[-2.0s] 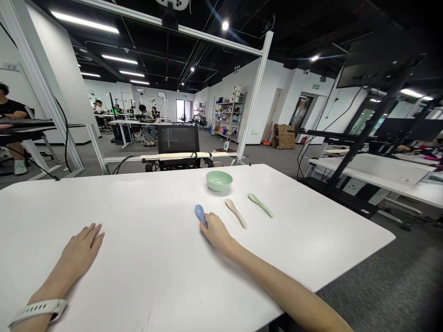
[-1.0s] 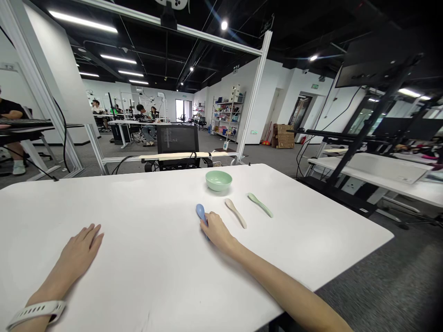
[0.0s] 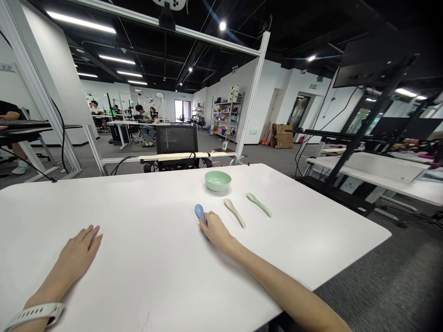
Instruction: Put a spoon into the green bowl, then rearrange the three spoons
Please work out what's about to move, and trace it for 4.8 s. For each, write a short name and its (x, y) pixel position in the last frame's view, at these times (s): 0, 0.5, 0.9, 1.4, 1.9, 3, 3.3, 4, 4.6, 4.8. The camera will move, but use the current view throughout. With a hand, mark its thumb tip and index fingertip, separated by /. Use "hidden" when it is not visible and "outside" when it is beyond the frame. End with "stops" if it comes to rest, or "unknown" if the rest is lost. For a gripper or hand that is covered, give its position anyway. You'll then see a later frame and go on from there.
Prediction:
beige plastic spoon: (235, 212) (235, 212) (235, 212) (235, 212) (234, 211) (221, 182) stops
right hand: (203, 220)/(202, 227) (233, 198)/(227, 193) (239, 206)/(232, 203) (239, 206)/(233, 203) (234, 210)/(235, 204) (224, 180)/(222, 183) (233, 181)/(230, 180) (240, 208)/(235, 205) (238, 189)/(233, 186) (226, 179)/(225, 181)

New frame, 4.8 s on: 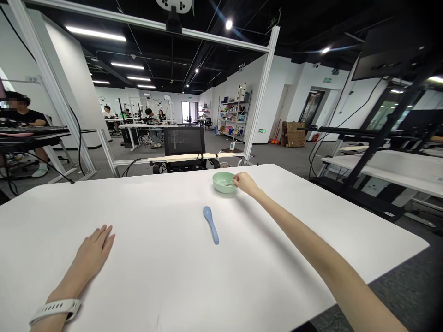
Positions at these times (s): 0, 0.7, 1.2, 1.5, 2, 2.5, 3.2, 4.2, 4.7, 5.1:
beige plastic spoon: (230, 184) (234, 175) (243, 211) (251, 201) (269, 203) (248, 216) (248, 217) (273, 202) (271, 206) (271, 205)
green plastic spoon: (271, 208) (271, 208) (271, 208) (271, 208) (271, 208) (246, 213) stops
right hand: (235, 180)/(233, 182) (236, 178)/(233, 176) (245, 215)/(245, 211) (254, 207)/(249, 199) (269, 209)/(273, 212) (246, 218)/(253, 221) (245, 218)/(253, 218) (274, 203)/(277, 206) (271, 206)/(274, 208) (271, 206)/(274, 208)

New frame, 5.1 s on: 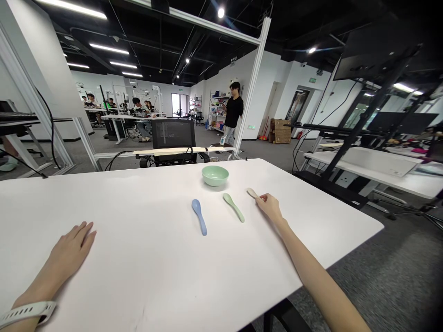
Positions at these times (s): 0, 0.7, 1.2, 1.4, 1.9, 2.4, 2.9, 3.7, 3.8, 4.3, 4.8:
beige plastic spoon: (257, 197) (258, 199) (258, 199) (258, 199) (258, 199) (258, 199) (258, 199) (257, 198) (258, 197) (229, 172) (221, 177)
right hand: (257, 198)/(260, 200) (239, 201)/(232, 195) (238, 201)/(232, 198) (238, 201)/(232, 198) (238, 201)/(231, 198) (238, 201)/(232, 198) (238, 201)/(231, 198) (258, 195)/(259, 197) (256, 194)/(258, 199) (234, 172)/(232, 172) (225, 173)/(224, 173)

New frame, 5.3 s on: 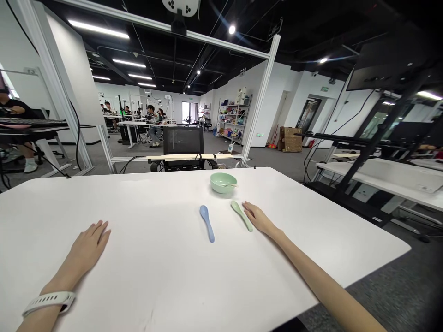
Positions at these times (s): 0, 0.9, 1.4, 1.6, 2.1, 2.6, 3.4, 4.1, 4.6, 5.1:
blue plastic spoon: (208, 222) (208, 222) (208, 222) (208, 222) (208, 222) (208, 222) (207, 218) (235, 214) (239, 214) (239, 213)
beige plastic spoon: (229, 184) (229, 184) (226, 184) (235, 174) (265, 206) (265, 206) (268, 208) stops
green plastic spoon: (242, 215) (242, 215) (242, 215) (242, 215) (242, 215) (242, 215) (200, 228) (207, 224) stops
left hand: (106, 232)/(104, 224) (107, 232)/(105, 224) (107, 232)/(108, 223) (107, 233)/(108, 224) (106, 233)/(107, 224) (108, 232)/(109, 225) (201, 218)/(198, 236) (202, 214)/(202, 223) stops
right hand: (246, 209)/(240, 204) (241, 189)/(236, 185) (228, 183)/(227, 184) (237, 175)/(235, 175) (266, 208)/(263, 209) (265, 204)/(265, 201) (199, 232)/(200, 219) (238, 217)/(233, 204) (243, 220)/(238, 208) (243, 217)/(238, 217)

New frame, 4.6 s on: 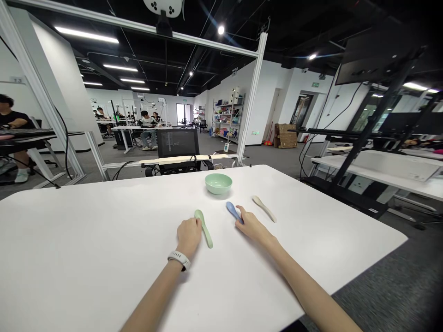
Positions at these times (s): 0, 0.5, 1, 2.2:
right hand: (240, 221)/(235, 209) (240, 219)/(234, 218) stops

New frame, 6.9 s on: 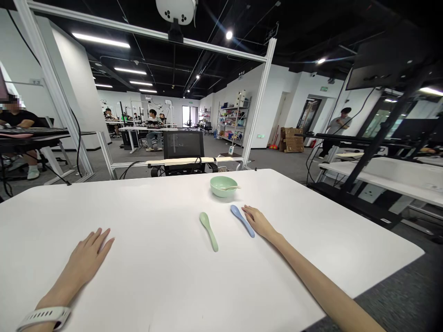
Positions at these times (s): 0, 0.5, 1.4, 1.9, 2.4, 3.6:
beige plastic spoon: (230, 188) (230, 188) (226, 188) (219, 180) (188, 223) (209, 229)
green plastic spoon: (209, 231) (209, 231) (209, 231) (209, 231) (202, 217) (270, 212)
right hand: (246, 213)/(240, 210) (245, 213)/(239, 209) (226, 188)/(229, 189) (219, 183)/(219, 184) (185, 229)/(192, 234) (267, 206)/(267, 205)

